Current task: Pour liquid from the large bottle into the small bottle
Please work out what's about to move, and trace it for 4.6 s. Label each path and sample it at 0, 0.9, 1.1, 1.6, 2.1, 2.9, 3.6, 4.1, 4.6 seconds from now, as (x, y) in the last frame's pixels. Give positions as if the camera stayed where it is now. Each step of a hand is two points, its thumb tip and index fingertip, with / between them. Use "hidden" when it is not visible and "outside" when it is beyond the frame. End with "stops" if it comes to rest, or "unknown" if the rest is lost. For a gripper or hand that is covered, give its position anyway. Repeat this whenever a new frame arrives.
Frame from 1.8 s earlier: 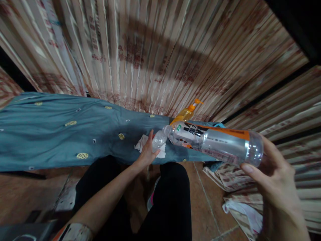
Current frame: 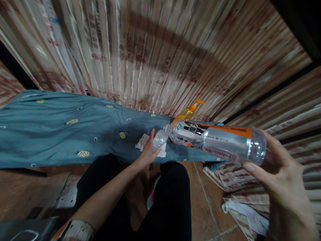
large clear bottle with orange label: (217, 141) (216, 138) (216, 137) (216, 143) (199, 152) (175, 157) (135, 136) (118, 126) (126, 126)
left hand: (160, 149)/(154, 129) (160, 149)/(154, 129) (160, 149)/(153, 129) (160, 149)/(154, 128) (159, 149)/(152, 128) (159, 149)/(152, 129) (114, 126)/(120, 122) (126, 129)/(110, 117) (134, 135)/(117, 120)
right hand: (234, 161)/(255, 130) (237, 159)/(255, 126) (235, 158)/(254, 125) (234, 164)/(250, 138) (219, 173)/(218, 159) (191, 180)/(176, 170) (149, 154)/(133, 151) (130, 156)/(126, 150) (173, 155)/(172, 155)

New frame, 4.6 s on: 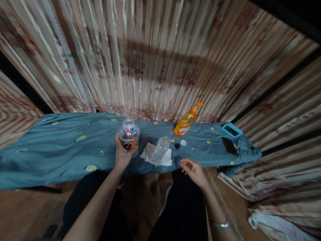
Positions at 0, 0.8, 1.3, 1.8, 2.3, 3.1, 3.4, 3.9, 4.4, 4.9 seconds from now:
black bottle cap: (177, 145) (179, 143) (172, 137) (166, 138) stops
left hand: (138, 146)/(121, 132) (147, 165)/(135, 148) (163, 153)/(155, 135) (166, 153)/(156, 134) (167, 152)/(156, 135) (165, 153)/(156, 134) (166, 152)/(156, 134) stops
right hand: (179, 163)/(178, 163) (177, 145)/(176, 142) (171, 141)/(165, 135) (167, 142)/(165, 139) (165, 141)/(167, 140) (160, 140)/(168, 137) (167, 141)/(166, 138) (162, 140)/(167, 136) (165, 143)/(165, 138) (162, 139)/(169, 137)

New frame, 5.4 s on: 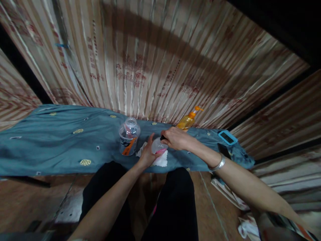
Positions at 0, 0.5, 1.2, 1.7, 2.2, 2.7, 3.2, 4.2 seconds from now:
white bottle cap: hidden (180, 145) (182, 149) (169, 174) (162, 177) (152, 128) (136, 121) (134, 119)
left hand: (163, 152)/(154, 134) (160, 155)/(151, 134) (160, 158)/(151, 136) (159, 154)/(152, 137) (158, 154)/(152, 137) (142, 140)/(111, 121) (139, 139)/(120, 122) (139, 138)/(120, 123)
right hand: (161, 141)/(164, 140) (181, 142)/(181, 139) (181, 149)/(181, 147) (165, 177)/(166, 169) (157, 181)/(160, 170) (149, 136)/(148, 121) (137, 126)/(133, 119) (128, 125)/(133, 118)

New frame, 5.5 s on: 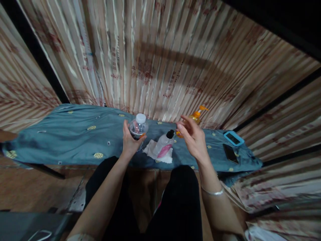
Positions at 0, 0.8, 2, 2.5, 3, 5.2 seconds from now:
white tissue: (157, 153) (159, 152) (182, 147) (170, 137) (171, 142) (171, 139)
left hand: (146, 135)/(125, 119) (166, 152)/(158, 136) (168, 149)/(163, 138) (168, 151)/(163, 140) unknown
right hand: (176, 126)/(178, 117) (167, 152)/(165, 148) (187, 145)/(185, 144) (167, 135)/(172, 129) (168, 138)/(170, 138) (168, 134)/(169, 135)

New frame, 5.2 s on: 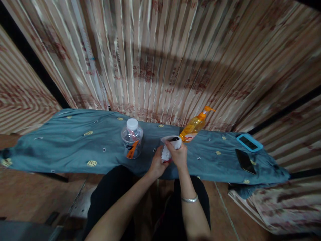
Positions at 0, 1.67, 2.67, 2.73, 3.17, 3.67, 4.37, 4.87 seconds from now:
small clear bottle with pink label: (169, 150) (171, 153) (173, 152) (173, 152) (173, 155) (174, 156) (175, 151) (173, 151)
black bottle cap: (174, 139) (176, 143) (178, 141) (179, 142) (179, 144) (181, 145) (179, 142) (178, 141)
white tissue: (169, 147) (171, 161) (176, 163) (176, 162) (179, 165) (180, 168) (181, 157) (175, 156)
left hand: (171, 161)/(166, 147) (172, 168)/(162, 150) (170, 156)/(166, 147) (172, 158)/(168, 147) (169, 156)/(166, 150) (174, 166)/(170, 150) (173, 158)/(169, 148) (169, 163)/(170, 148)
right hand: (166, 141)/(168, 142) (164, 158)/(174, 148) (167, 159)/(171, 152) (167, 160)/(172, 152) (170, 160)/(176, 151) (173, 166)/(176, 157) (171, 158)/(184, 145) (177, 155)/(182, 143)

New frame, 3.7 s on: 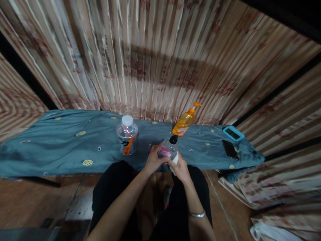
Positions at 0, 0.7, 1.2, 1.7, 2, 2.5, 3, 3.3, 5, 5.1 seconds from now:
small clear bottle with pink label: (168, 150) (169, 145) (167, 145) (167, 146) (168, 149) (169, 149) (167, 148) (168, 148) (187, 138) (187, 137)
black bottle cap: (174, 139) (172, 136) (171, 136) (171, 134) (173, 139) (174, 140) (172, 139) (172, 138) (194, 129) (193, 129)
white tissue: (174, 160) (174, 149) (168, 149) (166, 146) (168, 149) (170, 147) (165, 150) (166, 158) (184, 158) (184, 158)
left hand: (169, 159)/(164, 145) (168, 152)/(164, 143) (164, 157)/(164, 143) (164, 157)/(164, 145) (166, 158)/(165, 145) (169, 158)/(167, 146) (167, 156)/(168, 149) (167, 157)/(167, 145) (184, 146)/(183, 133) (184, 145)/(182, 132)
right hand: (168, 159)/(170, 151) (165, 151)/(177, 138) (171, 148)/(174, 137) (166, 137)/(167, 134) (166, 141)/(167, 136) (167, 141)/(167, 137) (169, 143)/(174, 137) (165, 155)/(170, 149) (184, 147)/(187, 144) (184, 146)/(187, 143)

